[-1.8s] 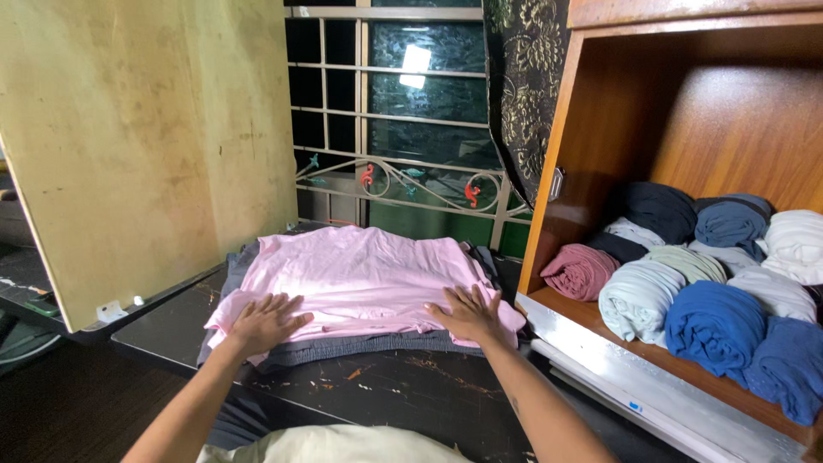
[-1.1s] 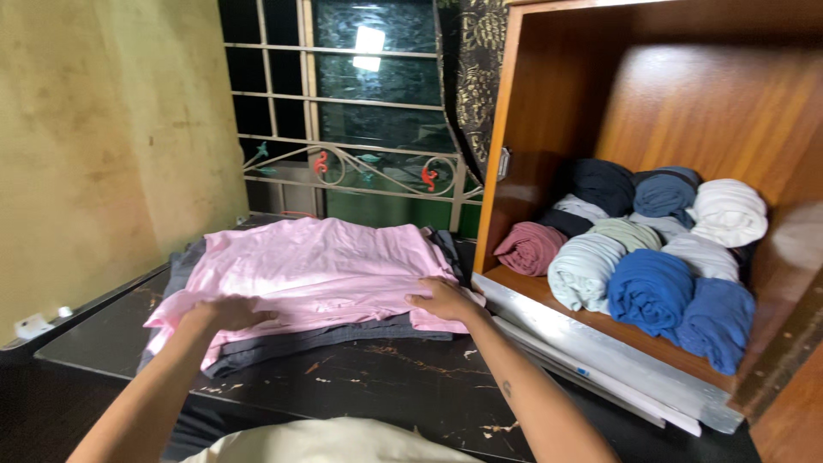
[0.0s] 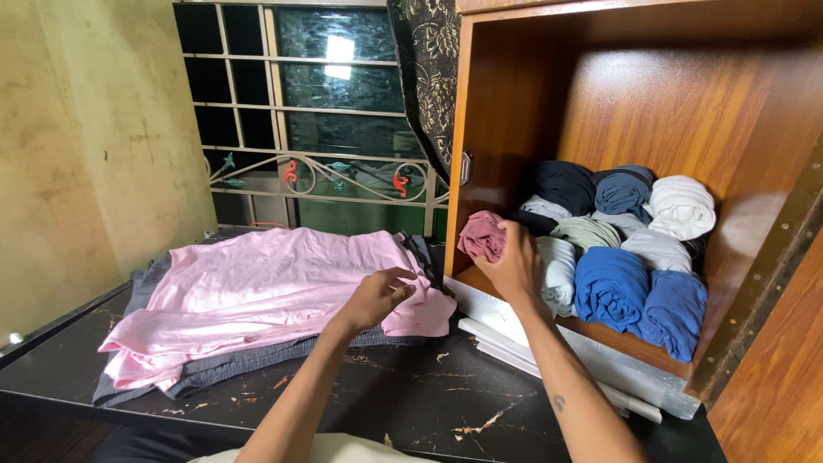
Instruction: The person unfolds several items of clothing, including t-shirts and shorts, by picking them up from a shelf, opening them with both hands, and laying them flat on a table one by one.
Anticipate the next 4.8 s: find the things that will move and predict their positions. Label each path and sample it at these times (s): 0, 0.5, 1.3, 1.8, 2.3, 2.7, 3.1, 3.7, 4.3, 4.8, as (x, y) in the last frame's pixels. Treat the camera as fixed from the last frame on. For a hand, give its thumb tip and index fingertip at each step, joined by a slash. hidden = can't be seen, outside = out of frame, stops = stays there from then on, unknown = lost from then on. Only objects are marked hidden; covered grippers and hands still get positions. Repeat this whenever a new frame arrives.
dusty rose t-shirt: (484, 237) (501, 214) (314, 285) (336, 287) (341, 291) (320, 287) (334, 285) (340, 306) (342, 282) (325, 302)
left hand: (413, 290)/(414, 280) (393, 283)/(397, 271) (294, 272)/(310, 269) (307, 274)/(309, 272) (330, 270)/(321, 253) (275, 262)/(309, 276) (292, 266)/(298, 281) (326, 277)/(322, 262) (313, 276)/(313, 266) (298, 285)/(275, 272)
right hand: (477, 257)/(502, 227) (496, 231)/(531, 218) (314, 305)/(335, 247) (352, 272)/(349, 278) (336, 287)/(340, 284) (349, 286)/(336, 284) (364, 268)/(340, 274) (347, 291)/(355, 294) (371, 269)/(329, 284) (365, 285)/(381, 293)

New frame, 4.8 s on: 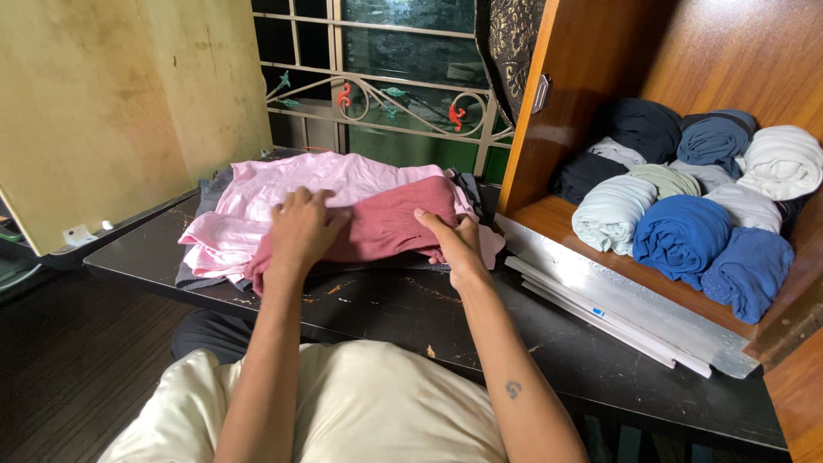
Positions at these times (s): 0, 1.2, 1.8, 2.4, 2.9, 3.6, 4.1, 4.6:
dusty rose t-shirt: (379, 225) (381, 221) (337, 261) (337, 264) (374, 262) (371, 276) (397, 244) (356, 158)
left hand: (352, 207)/(330, 191) (358, 197)/(339, 198) (411, 212)/(399, 199) (399, 215)/(390, 202) (398, 212)/(394, 213) (415, 220)/(415, 226) (325, 170)/(325, 180) (230, 60)/(197, 58)
right hand: (419, 214)/(433, 225) (449, 206)/(437, 207) (423, 216)/(429, 205) (432, 211)/(436, 220) (417, 216)/(417, 201) (428, 214)/(430, 232) (512, 201)/(507, 199) (490, 103)/(492, 92)

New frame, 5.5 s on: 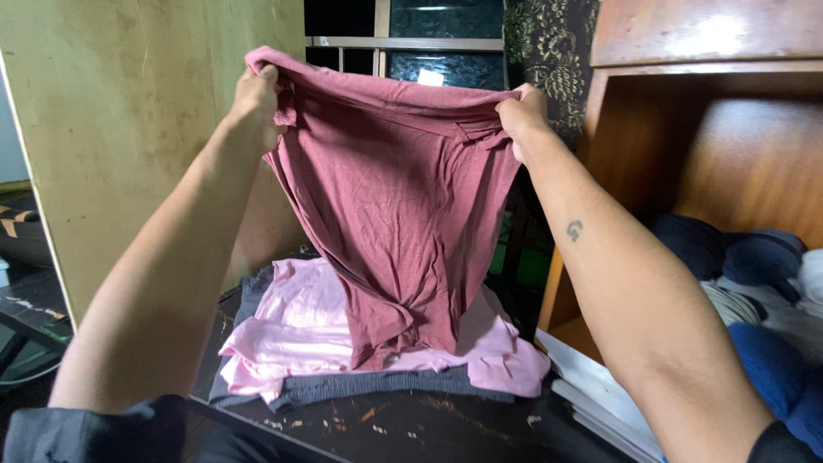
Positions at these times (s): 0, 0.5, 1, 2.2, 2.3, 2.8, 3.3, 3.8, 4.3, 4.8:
dusty rose t-shirt: (388, 206) (385, 184) (376, 151) (372, 289) (374, 288) (367, 296) stops
pale mint t-shirt: (665, 326) (665, 326) (665, 326) (665, 326) (665, 326) (665, 326) (661, 312) (640, 313) (489, 301) (425, 288)
left hand: (272, 68)/(281, 69) (285, 105)/(283, 79) (277, 84)/(282, 94) (332, 319)/(320, 301) (331, 315)/(317, 294) (348, 301)/(341, 294) (512, 318)/(514, 315) (501, 326)/(508, 323) (451, 267)/(462, 269) (390, 263)/(399, 252)
right hand: (500, 106)/(499, 97) (488, 129)/(488, 122) (483, 114)/(492, 105) (425, 312)/(443, 294) (424, 309)/(444, 292) (446, 297)/(461, 289) (596, 296)/(628, 271) (558, 298)/(594, 274) (461, 277)/(477, 259) (447, 273)/(408, 291)

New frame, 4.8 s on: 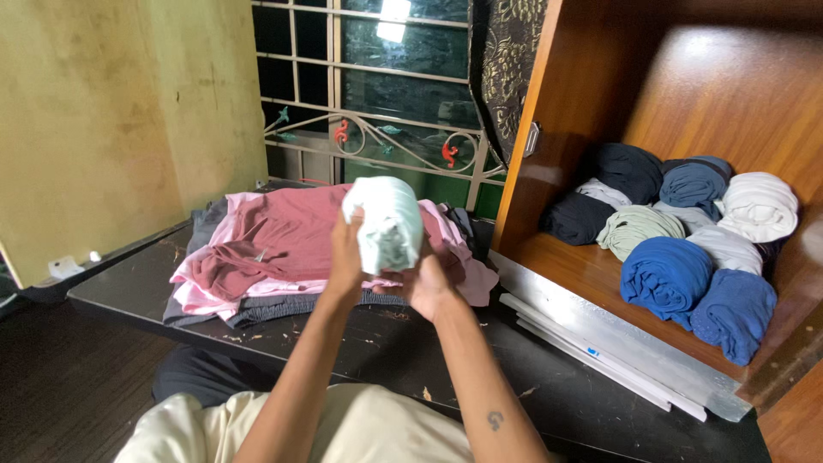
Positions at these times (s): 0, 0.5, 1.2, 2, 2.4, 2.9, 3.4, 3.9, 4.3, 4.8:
pale mint t-shirt: (383, 224) (406, 242) (383, 253) (351, 256) (326, 283) (350, 273) (344, 265) (324, 294) (354, 290) (345, 304)
left hand: (357, 212)/(367, 201) (365, 229)/(367, 221) (348, 219)/(369, 231) (297, 217)/(289, 231) (370, 237)/(384, 240) (357, 228)/(362, 246) (349, 239)/(331, 231) (404, 256)/(395, 223) (368, 231)/(372, 236) (405, 264)/(403, 256)
right hand: (415, 221)/(376, 240) (456, 226)/(437, 228) (427, 240)/(398, 248) (409, 248)/(409, 246) (386, 259)/(384, 251) (409, 250)/(387, 248) (423, 243)/(424, 251) (424, 237)/(413, 249) (430, 245)/(439, 225) (414, 255)/(423, 259)

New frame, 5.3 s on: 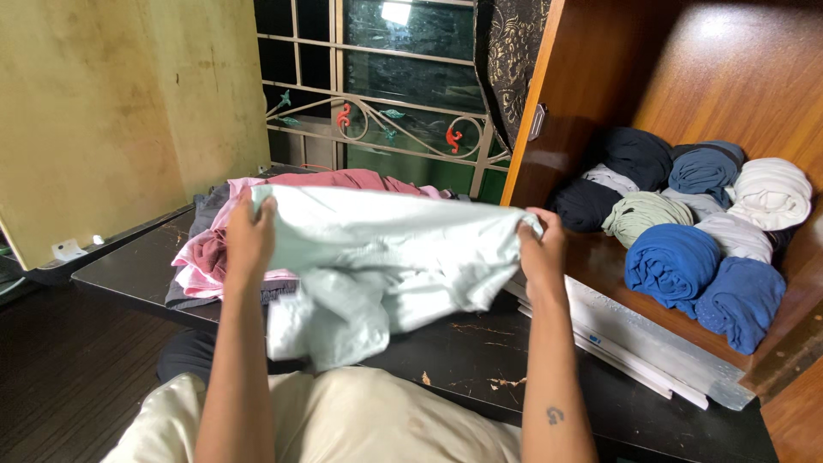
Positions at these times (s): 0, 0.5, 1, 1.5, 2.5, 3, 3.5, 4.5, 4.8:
pale mint t-shirt: (379, 257) (372, 298) (380, 278) (378, 253) (356, 113) (354, 113) (341, 90) (340, 238) (341, 244)
left hand: (274, 201)/(273, 201) (334, 305)/(331, 268) (326, 208)/(314, 213) (266, 175)/(264, 173) (266, 21)/outside (259, 48)/(237, 10) (208, 31)/(203, 23) (272, 240)/(269, 236) (245, 310)/(267, 252)
right hand: (517, 221)/(520, 209) (441, 283)/(444, 267) (478, 238)/(477, 241) (487, 212)/(491, 203) (477, 13)/(465, 27) (463, 44)/(459, 33) (478, 55)/(477, 43) (455, 259)/(459, 233) (438, 287)/(428, 244)

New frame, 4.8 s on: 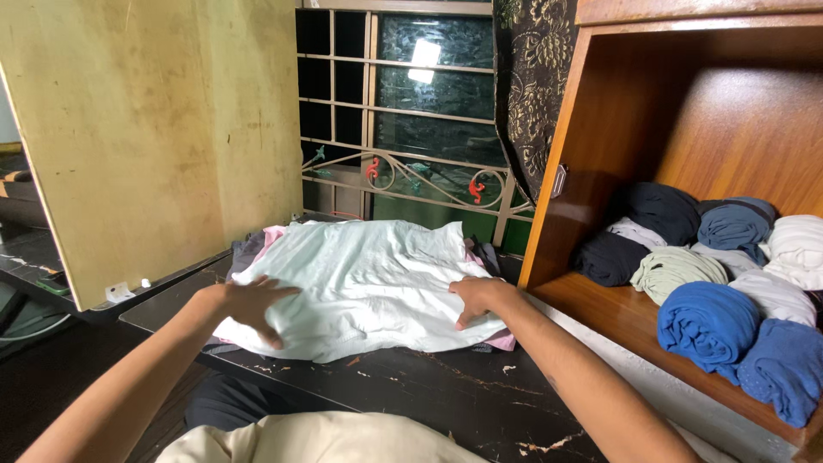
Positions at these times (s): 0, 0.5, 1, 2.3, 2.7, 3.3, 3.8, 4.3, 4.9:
pale mint t-shirt: (366, 287) (369, 282) (373, 236) (368, 271) (364, 268) (351, 272) stops
rolled royal blue garment: (707, 323) (707, 323) (707, 323) (707, 323) (707, 323) (707, 323) (715, 311) (700, 299) (490, 215)
left hand: (272, 351)/(295, 292) (247, 294)/(242, 291) (236, 213)/(229, 208) (306, 301)/(293, 278) (300, 297)/(288, 274) (297, 298)/(285, 279) (407, 316)/(400, 286) (405, 314)/(397, 283) (429, 208)/(428, 196)
right hand: (461, 332)/(451, 288) (499, 308)/(491, 301) (488, 218)/(498, 221) (434, 287)/(465, 269) (435, 288)/(466, 271) (494, 271)/(496, 270) (626, 285)/(678, 269) (648, 293)/(686, 266) (501, 197)/(521, 174)

